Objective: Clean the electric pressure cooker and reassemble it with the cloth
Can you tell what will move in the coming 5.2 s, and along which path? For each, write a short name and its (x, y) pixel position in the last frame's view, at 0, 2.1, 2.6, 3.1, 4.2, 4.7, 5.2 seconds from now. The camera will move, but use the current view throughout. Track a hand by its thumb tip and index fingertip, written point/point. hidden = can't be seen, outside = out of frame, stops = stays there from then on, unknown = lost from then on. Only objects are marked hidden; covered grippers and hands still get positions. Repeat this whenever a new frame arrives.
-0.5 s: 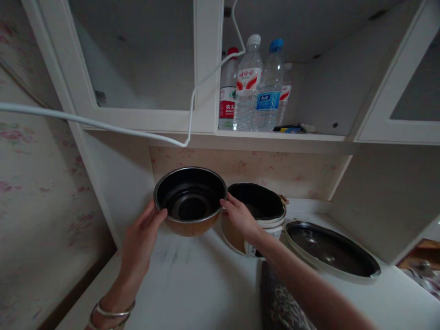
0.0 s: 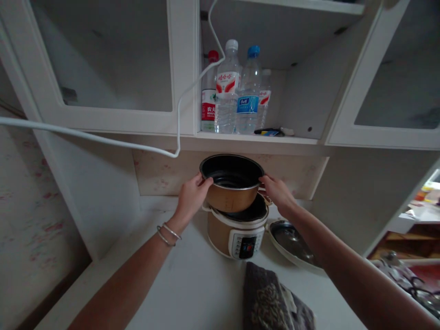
copper-colored inner pot with black lining: (232, 182) (238, 201) (238, 201) (238, 201) hidden hidden hidden
round pressure cooker lid: (294, 244) hidden (320, 252) (308, 238) (235, 200) stops
left hand: (211, 179)/(212, 178) (206, 204)/(211, 197) stops

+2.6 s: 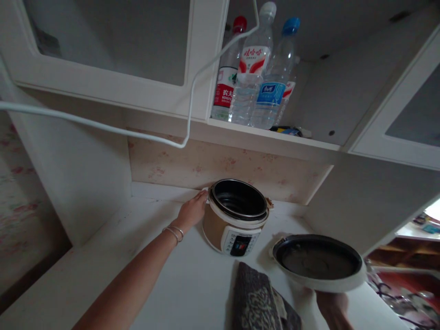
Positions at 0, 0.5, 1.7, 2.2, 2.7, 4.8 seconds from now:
gray-brown patterned cloth: (261, 301) (261, 301) (261, 301) (261, 301) (261, 301) (275, 210)
round pressure cooker lid: (318, 261) (305, 245) (234, 197) (236, 197) (237, 197) (236, 190)
right hand: (305, 266)/(298, 255) (325, 230)/(320, 235) (231, 175)/(235, 176) unknown

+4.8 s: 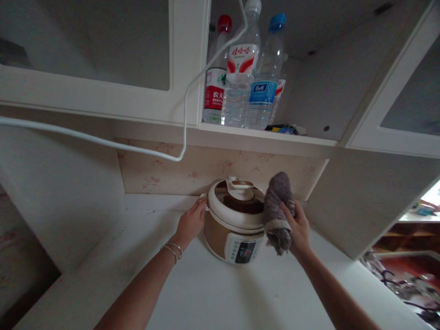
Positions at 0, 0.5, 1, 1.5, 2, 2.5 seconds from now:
gray-brown patterned cloth: (278, 213) (265, 200) (254, 189) (252, 216) (253, 206) (255, 196)

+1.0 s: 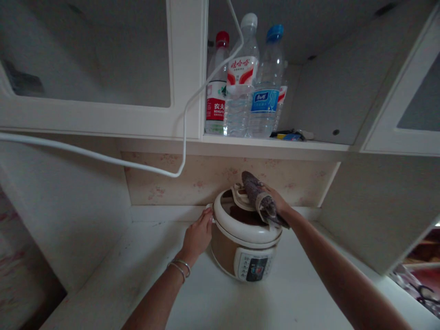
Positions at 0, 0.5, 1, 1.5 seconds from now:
gray-brown patterned cloth: (261, 199) (261, 229) (262, 217) (263, 207)
right hand: (259, 188)/(256, 188) (263, 217)/(265, 204) unknown

